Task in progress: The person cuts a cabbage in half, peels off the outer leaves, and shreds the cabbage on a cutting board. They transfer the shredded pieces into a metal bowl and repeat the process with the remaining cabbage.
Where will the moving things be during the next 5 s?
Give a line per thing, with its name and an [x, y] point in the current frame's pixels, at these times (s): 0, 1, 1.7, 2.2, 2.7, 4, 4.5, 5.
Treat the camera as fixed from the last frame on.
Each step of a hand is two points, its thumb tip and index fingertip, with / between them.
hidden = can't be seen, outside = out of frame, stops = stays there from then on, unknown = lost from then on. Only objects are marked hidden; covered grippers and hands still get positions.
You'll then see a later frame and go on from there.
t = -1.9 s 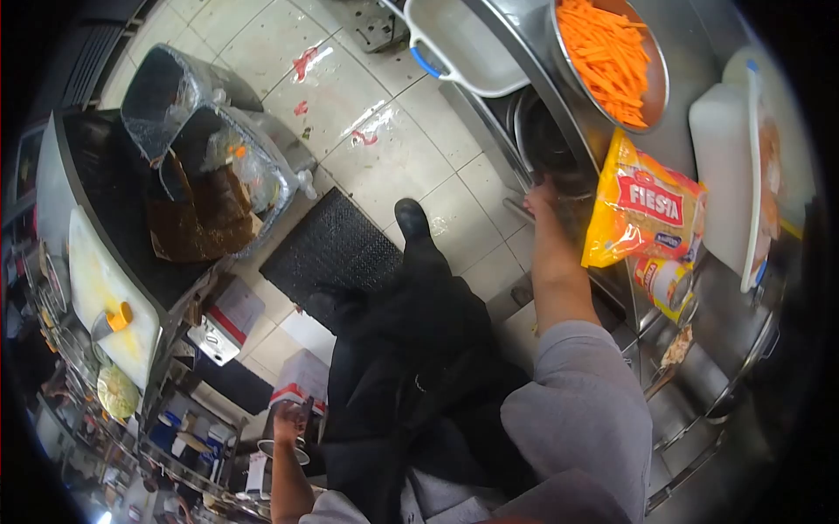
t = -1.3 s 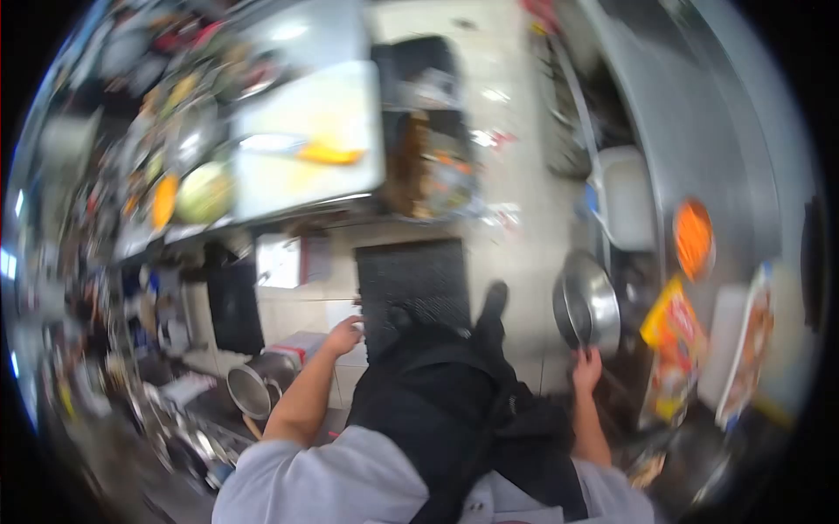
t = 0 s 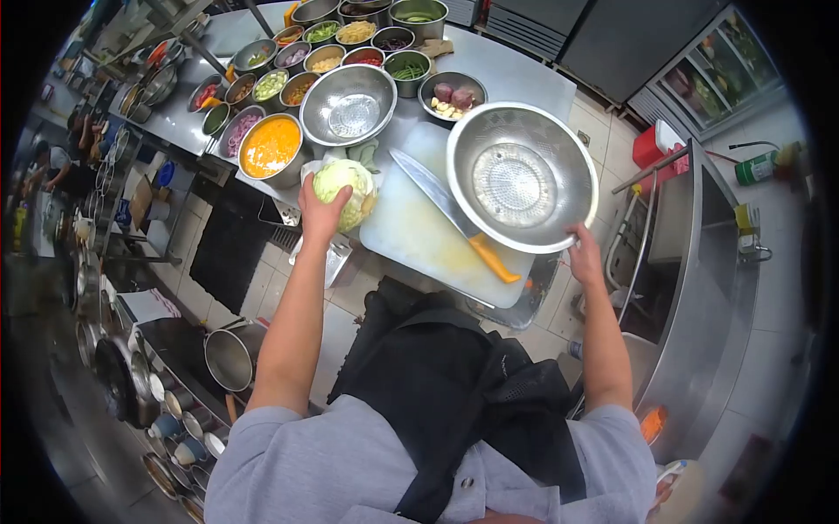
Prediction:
large steel bowl: [522, 177] [536, 102] stops
yellow-handled knife: [452, 214] [447, 203] [459, 172] [526, 226] [497, 254] [487, 251] [478, 245] [479, 247]
green cabbage: [343, 194] [406, 212] [439, 224] [460, 232] [460, 240] [464, 232] stops
left hand: [349, 186]/[309, 170] [411, 233]/[390, 185] [422, 223]/[399, 196] [410, 234]/[398, 209] [458, 236]/[456, 215] [508, 199]/[508, 179] [503, 179]/[505, 169] [477, 223]/[475, 214]
right hand: [569, 239]/[566, 226] [477, 255]/[468, 218] [474, 215]/[472, 196] [537, 274]/[539, 268] [525, 304]/[532, 295] [519, 301]/[517, 287] [505, 295]/[506, 281] [504, 294]/[505, 284]

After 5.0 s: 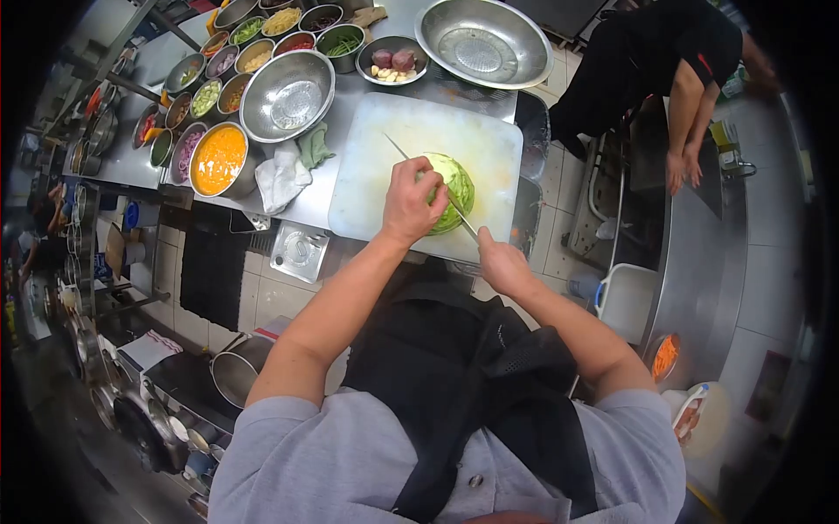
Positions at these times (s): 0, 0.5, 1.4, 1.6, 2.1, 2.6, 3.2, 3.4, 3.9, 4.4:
yellow-handled knife: [454, 208] [457, 212] [463, 212] [465, 218] [463, 212] [461, 206] [470, 206] [460, 206] [471, 215] [483, 231]
green cabbage: [438, 194] [438, 192] [437, 184] [443, 186] [437, 181] [437, 179] stops
left hand: [444, 184]/[440, 175] [447, 185]/[442, 183] [446, 178]/[444, 178] [459, 182]/[465, 170] [446, 163]/[449, 151] [443, 164]/[450, 154] [435, 156]/[444, 145] [437, 155]/[445, 142] [439, 161]/[450, 145] [442, 159]/[453, 140]
right hand: [489, 252]/[489, 241] [491, 251]/[490, 240] [501, 262]/[498, 247] [495, 267]/[494, 251] [498, 264]/[496, 248] [501, 258]/[497, 240] [512, 246]/[504, 227] [489, 240]/[485, 224] [516, 264]/[511, 245] [526, 282]/[518, 260]

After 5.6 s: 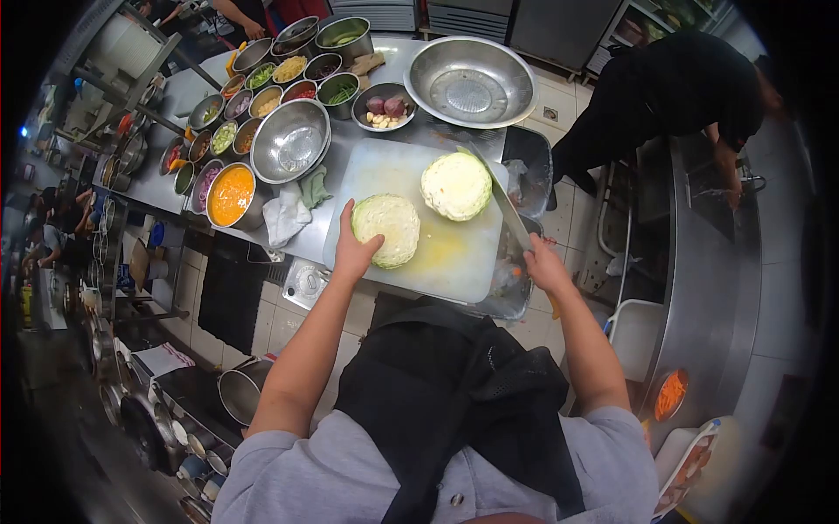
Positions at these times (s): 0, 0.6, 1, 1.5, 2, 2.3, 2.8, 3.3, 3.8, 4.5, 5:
yellow-handled knife: [511, 215] [522, 232] [522, 240] [503, 271] [504, 316] [506, 309] [429, 230] [407, 215] stops
green cabbage: [456, 186] [456, 186] [456, 186] [456, 186] [459, 187] [462, 195] [383, 175] [379, 202] [381, 230] [372, 228] [388, 238]
cabbage half: [385, 231] [341, 224] [313, 210] [304, 208] stops
left hand: [381, 235]/[352, 199] [328, 225]/[305, 203] [296, 208]/[280, 186] [292, 196]/[274, 169] [457, 183]/[450, 170] [460, 188]/[448, 173] [369, 170]/[358, 156] [377, 223]/[363, 182] [381, 251]/[373, 210] [347, 226]/[364, 195] [372, 235]/[383, 209]
right hand: [526, 252]/[530, 239] [533, 270]/[535, 259] [529, 273]/[533, 263] [506, 322]/[511, 318] [508, 367]/[518, 356] [518, 351]/[533, 321] [446, 246]/[442, 213] [397, 218]/[396, 175] [411, 234]/[418, 216] [447, 185]/[437, 188] [427, 213]/[430, 224]

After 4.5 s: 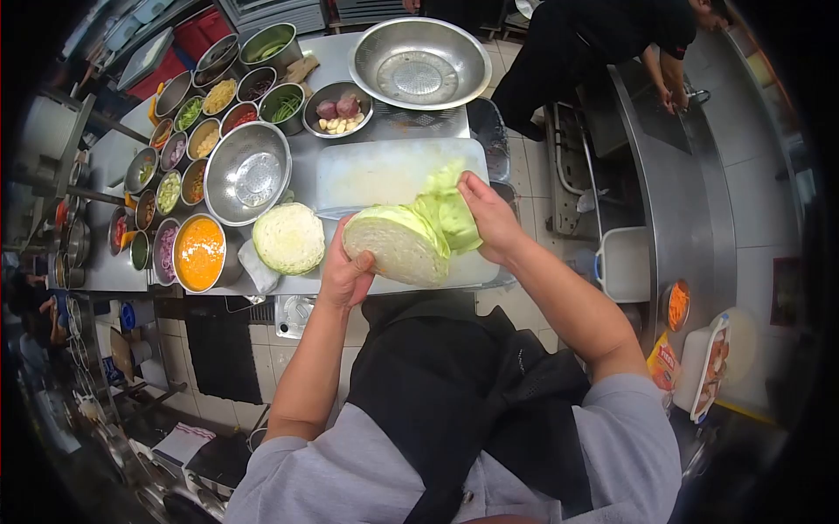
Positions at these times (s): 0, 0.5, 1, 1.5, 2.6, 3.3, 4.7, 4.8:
green cabbage: [397, 244] [410, 249] [434, 245] [458, 264] [460, 267] [433, 295] [404, 285] [405, 283]
outer cabbage leaves: [450, 210] [446, 220] [476, 249] [496, 258] hidden hidden hidden hidden
left hand: [369, 250]/[366, 210] [390, 250]/[384, 218] [418, 226]/[424, 204] [415, 236]/[456, 226] [413, 241]/[455, 222] [398, 243]/[449, 239] [357, 253]/[413, 237] [358, 252]/[408, 237]
right hand: [457, 177]/[444, 182] [442, 211]/[445, 221] [474, 222]/[481, 222] [472, 244]/[472, 216] [511, 211]/[502, 185] [456, 277]/[450, 263] [530, 211]/[525, 200] [509, 209]/[503, 193]

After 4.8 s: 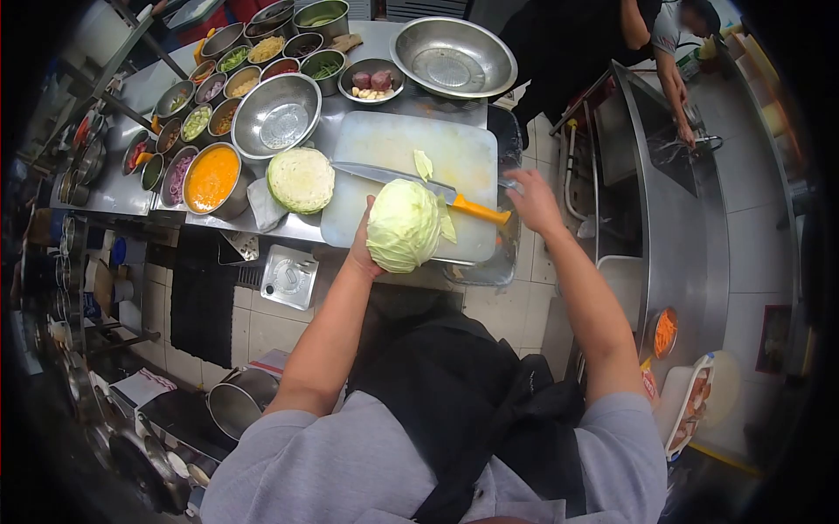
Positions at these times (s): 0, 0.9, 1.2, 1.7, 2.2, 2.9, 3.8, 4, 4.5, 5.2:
yellow-handled knife: [423, 185] [423, 185] [423, 185] [423, 185] [423, 185] [423, 185] [423, 185] [423, 185] [420, 187] [482, 190]
green cabbage: [404, 227] [384, 244] [384, 247] [386, 224] [407, 219] [424, 215] [394, 204] [390, 237] [356, 246] [432, 208]
left hand: [367, 190]/[415, 189] [352, 196]/[415, 205] [351, 196]/[413, 206] [354, 181]/[408, 181] [372, 175]/[431, 176] [387, 173]/[441, 174] [346, 177]/[397, 164] [341, 208]/[394, 200] [322, 229]/[350, 217] [452, 213]/[424, 177]
right hand: [512, 186]/[509, 171] [418, 252]/[410, 227] [416, 260]/[410, 232] [411, 264]/[400, 241] [433, 253]/[433, 223] [451, 255]/[455, 222] [419, 194]/[412, 168] [407, 225]/[404, 205] [443, 211]/[442, 191] [510, 207]/[509, 193]

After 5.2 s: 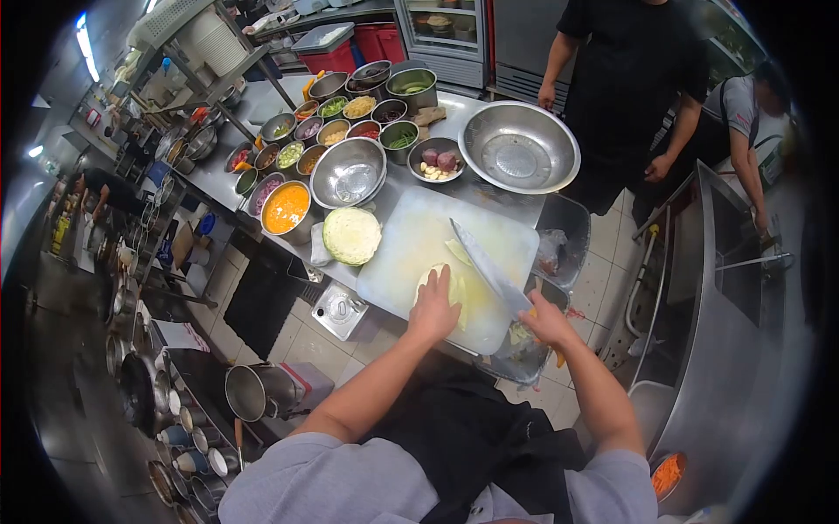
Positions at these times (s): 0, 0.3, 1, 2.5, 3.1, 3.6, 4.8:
yellow-handled knife: [502, 288] [521, 295] [507, 289] [459, 297] [454, 287] [466, 290] [388, 255]
green cabbage: [440, 293] [453, 295] [450, 289] [448, 284] [438, 295] [440, 295] [408, 290]
left hand: [458, 303]/[443, 264] [464, 322]/[474, 284] [439, 301]/[431, 278] [436, 284]/[426, 270] [432, 288]/[422, 272] [439, 321]/[456, 287] [406, 313]/[412, 259]
right hand: [520, 311]/[527, 297] [530, 319]/[538, 310] [525, 315]/[531, 306] [504, 336]/[501, 322] [488, 321]/[485, 307] [492, 316]/[494, 302] [433, 299]/[424, 269]

